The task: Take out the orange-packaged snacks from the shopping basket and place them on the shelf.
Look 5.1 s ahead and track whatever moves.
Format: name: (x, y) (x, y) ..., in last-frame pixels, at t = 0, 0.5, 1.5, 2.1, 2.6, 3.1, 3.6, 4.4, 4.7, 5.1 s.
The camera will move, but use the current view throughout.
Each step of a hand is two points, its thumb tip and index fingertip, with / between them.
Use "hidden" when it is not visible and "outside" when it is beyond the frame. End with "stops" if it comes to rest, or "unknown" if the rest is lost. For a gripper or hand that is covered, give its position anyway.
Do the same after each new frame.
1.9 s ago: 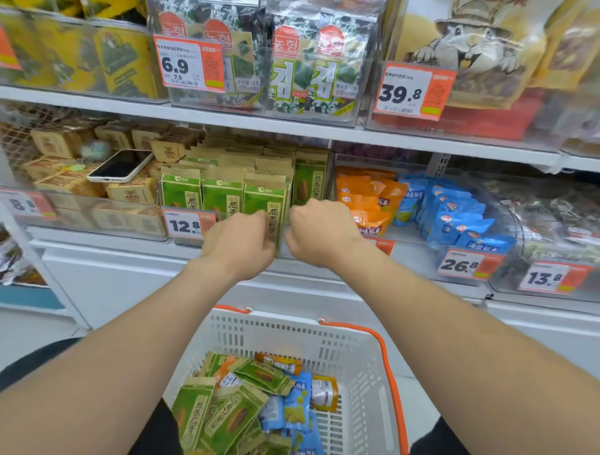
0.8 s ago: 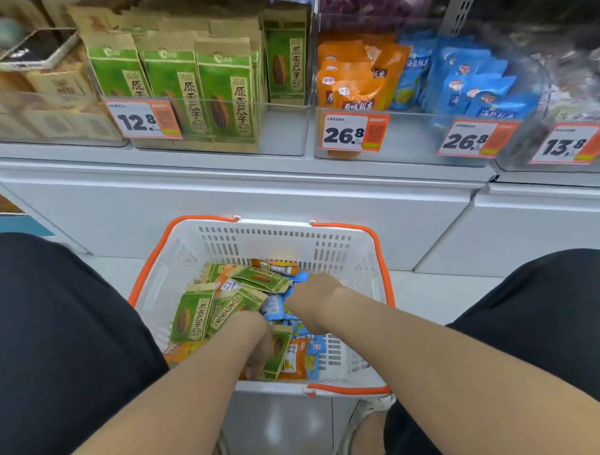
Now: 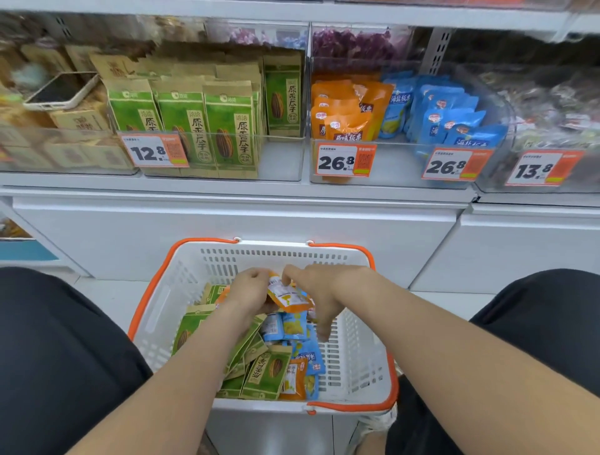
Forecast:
orange snack pouch: (289, 295) (308, 224) (376, 112) (367, 106) stops
green sunflower seed packet: (267, 300) (267, 300) (267, 300) (267, 300) (267, 300) (267, 300) (267, 300) (287, 278) (296, 268) (297, 255)
left hand: (268, 277)/(277, 286) (290, 216)/(306, 219) (381, 130)/(342, 75) (375, 133)/(340, 102) (372, 128)/(335, 94) (346, 133)/(329, 96) (281, 270)/(284, 267) (267, 296)/(280, 291) (271, 256)/(285, 253) (274, 243)/(272, 242)
right hand: (321, 336)/(289, 283) (295, 212)/(313, 202) (385, 115)/(388, 106) (363, 127)/(381, 113) (360, 130)/(368, 124) (363, 122)/(375, 97) (317, 287)/(315, 286) (316, 282)/(313, 285) (327, 271)/(328, 273) (318, 259)/(313, 246)

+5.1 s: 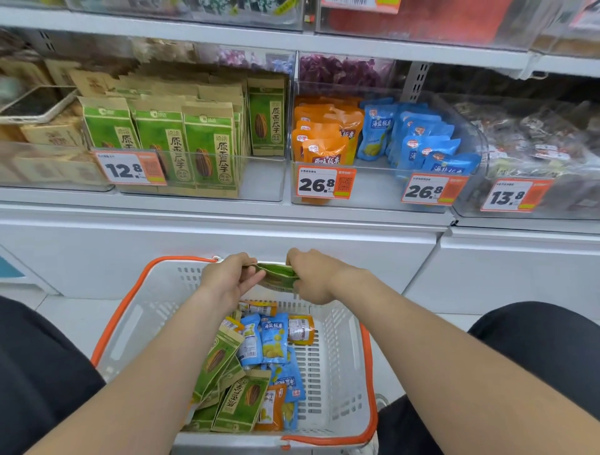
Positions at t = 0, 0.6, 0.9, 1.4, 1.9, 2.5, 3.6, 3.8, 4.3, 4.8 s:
green sunflower seed packet: (277, 276) (283, 227) (277, 187) (268, 86) (266, 121) (259, 123) (265, 116) stops
green sunflower seed packet: (216, 361) (216, 361) (216, 361) (216, 361) (216, 361) (216, 361) (216, 361) (216, 361) (243, 329) (284, 279)
left hand: (253, 264)/(252, 263) (261, 195)/(276, 227) (243, 141)/(271, 185) (229, 106)/(224, 79) (246, 139)/(216, 106) (243, 139)/(214, 93) (222, 319)/(217, 309) (231, 350)/(229, 331) (245, 363)/(233, 328) (274, 302)/(265, 268)
right hand: (297, 282)/(293, 268) (298, 155)/(301, 189) (298, 106)/(312, 159) (270, 71)/(285, 59) (280, 110)/(281, 89) (277, 105)/(275, 91) (252, 302)/(248, 306) (263, 310)/(261, 317) (265, 303)/(260, 302) (263, 275)/(268, 262)

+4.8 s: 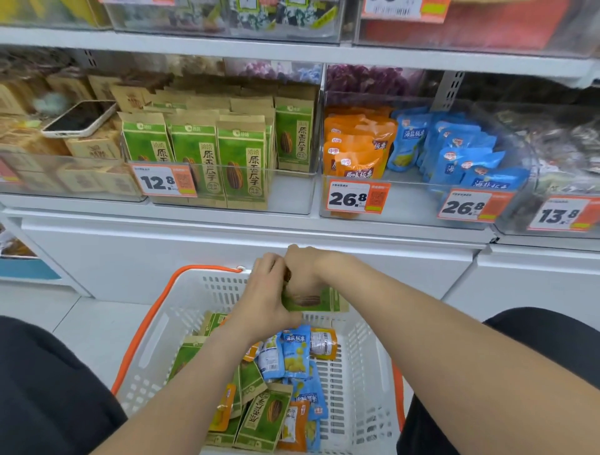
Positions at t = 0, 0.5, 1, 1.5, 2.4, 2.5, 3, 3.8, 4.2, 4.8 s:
green sunflower seed packet: (314, 298) (292, 240) (280, 171) (294, 111) (285, 131) (285, 132) (285, 157) (290, 177) stops
orange snack pouch: (223, 406) (223, 406) (223, 406) (223, 406) (223, 406) (223, 406) (223, 406) (223, 406) (211, 411) (254, 370)
left hand: (300, 319)/(291, 283) (254, 220)/(280, 232) (249, 134)/(253, 167) (273, 139)/(246, 100) (276, 151)/(256, 121) (277, 152)/(255, 117) (271, 157)/(248, 109) (221, 301)/(228, 302) (195, 396)/(210, 382) (273, 354)/(265, 331)
right hand: (290, 291)/(295, 277) (281, 232)/(279, 221) (266, 163)/(288, 133) (299, 116)/(311, 92) (308, 126)/(310, 95) (308, 127)/(307, 108) (303, 150)/(297, 138) (266, 318)/(263, 316) (275, 370)/(276, 374) (287, 339)/(276, 326)

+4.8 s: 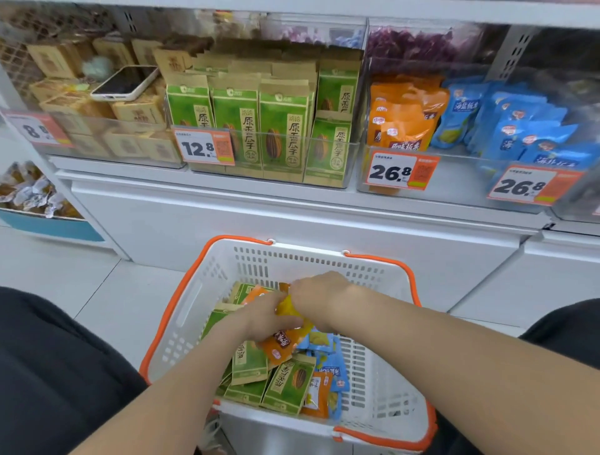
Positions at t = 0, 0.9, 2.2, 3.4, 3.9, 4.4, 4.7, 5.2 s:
orange snack pouch: (286, 336) (413, 206) (438, 128) stops
blue snack pouch: (321, 341) (321, 341) (321, 341) (321, 341) (321, 341) (329, 334) (331, 338) (364, 270)
left hand: (302, 324)/(294, 303) (377, 180)/(371, 176) (432, 140)/(384, 97) (312, 338)/(315, 331) (318, 340)/(325, 312) (324, 359)/(327, 314) (331, 345)/(334, 312) (368, 268)/(364, 260)
right hand: (318, 311)/(306, 297) (377, 204)/(382, 180) (433, 126)/(469, 94) (371, 338)/(358, 331) (367, 324)/(361, 326) (368, 322)/(363, 320) (372, 326)/(367, 322) (380, 283)/(366, 250)

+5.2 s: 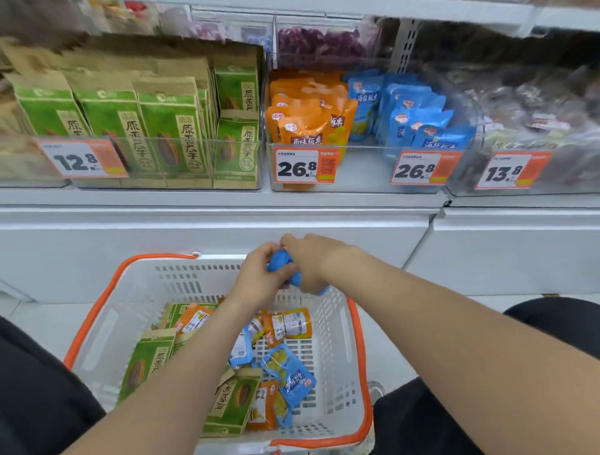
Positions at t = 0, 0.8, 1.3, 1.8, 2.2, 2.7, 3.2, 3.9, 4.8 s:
blue snack pouch: (291, 270) (376, 81) (342, 121) (337, 130) (342, 129) stops
orange snack pouch: (249, 300) (249, 300) (249, 300) (249, 300) (249, 300) (249, 300) (249, 300) (279, 283) (297, 196)
left hand: (294, 268)/(290, 260) (314, 141)/(304, 104) (330, 128)/(299, 106) (322, 129)/(302, 104) (299, 156)/(283, 130) (256, 304)/(262, 300) (231, 314)/(239, 299) (263, 259)/(256, 280) (298, 189)/(292, 169)
right hand: (305, 281)/(290, 249) (357, 72)/(369, 60) (334, 118)/(356, 111) (330, 137)/(351, 113) (312, 155)/(317, 134) (296, 301)/(286, 303) (295, 297)/(281, 294) (308, 281)/(296, 269) (290, 194)/(287, 180)

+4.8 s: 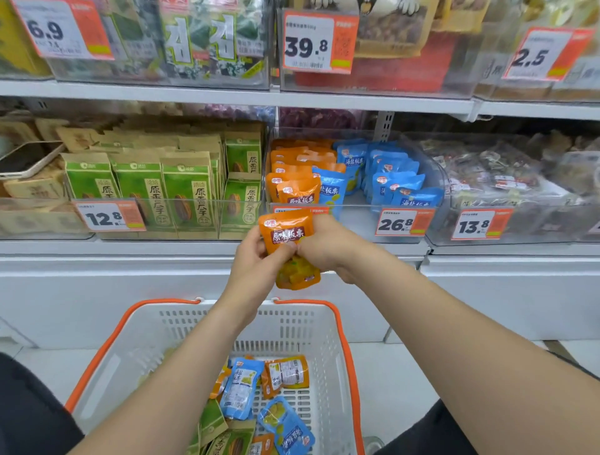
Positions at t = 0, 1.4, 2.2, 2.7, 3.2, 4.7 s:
blue snack pouch: (330, 190) (325, 173) (360, 175) (345, 161) (349, 164) (352, 174)
orange snack pouch: (291, 249) (339, 199) (343, 182) (342, 186) (339, 189) (331, 193)
left hand: (292, 242)/(287, 225) (332, 185)/(321, 175) (329, 167)/(331, 160) (326, 183)/(328, 160) (334, 188)/(317, 158) (264, 293)/(271, 294)
right hand: (285, 246)/(283, 234) (336, 162)/(339, 168) (377, 161)/(371, 146) (370, 153)/(363, 138) (359, 149)/(347, 146) (303, 324)/(300, 323)

